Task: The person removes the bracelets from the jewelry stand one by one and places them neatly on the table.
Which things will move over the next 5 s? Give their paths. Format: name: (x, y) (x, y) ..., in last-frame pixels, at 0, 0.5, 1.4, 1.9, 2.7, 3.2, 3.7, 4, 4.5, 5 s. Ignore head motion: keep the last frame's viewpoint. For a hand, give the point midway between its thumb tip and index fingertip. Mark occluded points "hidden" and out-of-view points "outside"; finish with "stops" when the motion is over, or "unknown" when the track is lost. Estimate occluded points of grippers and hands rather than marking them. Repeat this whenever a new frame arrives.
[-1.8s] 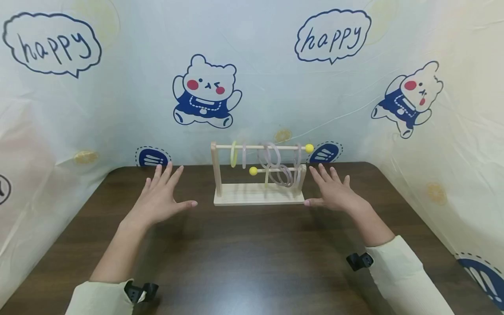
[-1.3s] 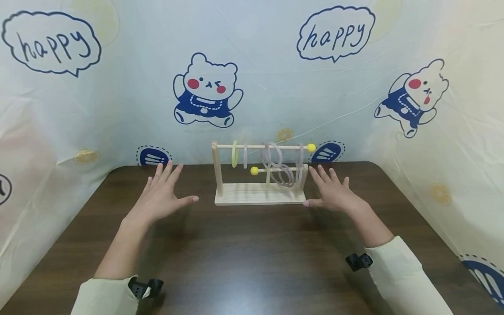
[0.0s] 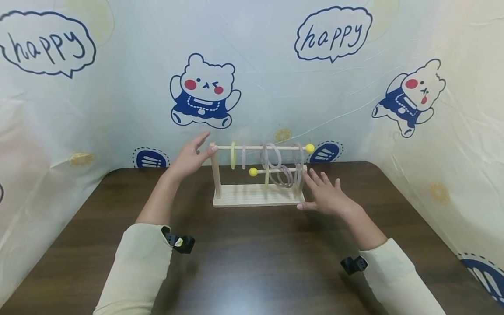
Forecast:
translucent grayish-purple bangle: (299, 157) (299, 157) (299, 157) (299, 157) (298, 157) (299, 157) (299, 155) (301, 152) (305, 151) (310, 151)
right hand: (292, 188) (291, 189) (302, 157) (296, 156) (285, 164) (290, 162) (293, 159) (295, 159) (297, 158) (300, 159)

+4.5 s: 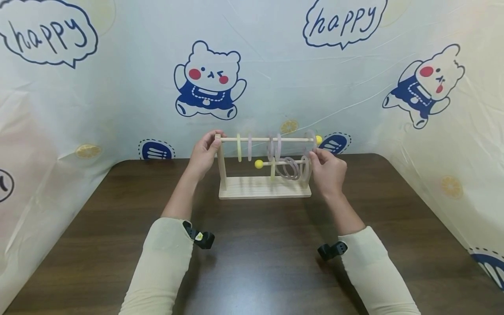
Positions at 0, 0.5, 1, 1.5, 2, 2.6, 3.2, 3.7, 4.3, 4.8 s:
translucent grayish-purple bangle: (313, 144) (318, 144) (321, 145) (324, 146) (315, 142) (308, 145) (299, 151) (291, 158) (282, 165) (277, 171)
right hand: (305, 151) (307, 152) (310, 151) (312, 152) (312, 151) (310, 151) (305, 151) (298, 154) (288, 160) (282, 167)

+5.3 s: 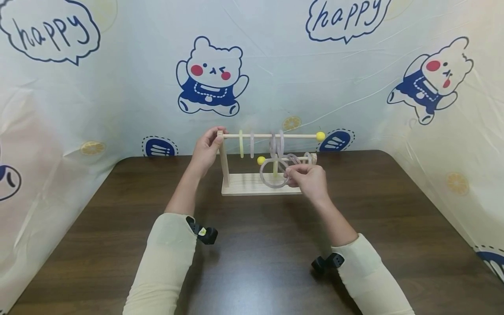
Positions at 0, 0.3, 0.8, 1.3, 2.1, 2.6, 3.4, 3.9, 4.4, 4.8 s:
translucent grayish-purple bangle: (275, 172) (271, 177) (266, 185) (259, 198) (256, 207) (256, 211) (255, 216) (253, 220) stops
right hand: (280, 170) (277, 174) (271, 180) (263, 193) (258, 201) (258, 203) (256, 209) (255, 213) stops

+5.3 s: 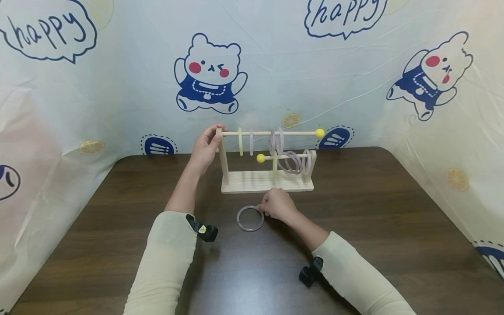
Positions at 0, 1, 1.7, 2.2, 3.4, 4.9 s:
right hand: (252, 212) (255, 186) (265, 173) (273, 161) (273, 143) (275, 143)

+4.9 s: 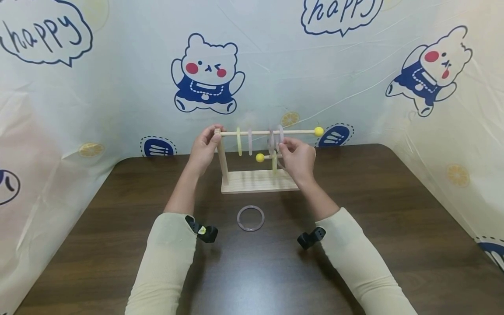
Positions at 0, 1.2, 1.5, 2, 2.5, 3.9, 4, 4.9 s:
translucent pale lilac bangle: (281, 138) (288, 135) (290, 133) (295, 132) (298, 132) (311, 133) (312, 133) (315, 134)
right hand: (274, 142) (281, 138) (283, 137) (286, 137) (290, 137) (301, 138) (302, 138) (313, 136)

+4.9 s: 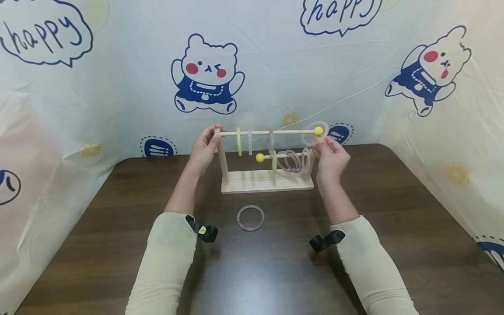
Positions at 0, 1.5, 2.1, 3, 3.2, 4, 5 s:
translucent pale lilac bangle: (315, 134) (307, 139) (301, 145) (292, 150) (289, 151) (282, 161) (277, 175)
right hand: (312, 136) (308, 143) (302, 147) (295, 153) (292, 154) (286, 161) (281, 173)

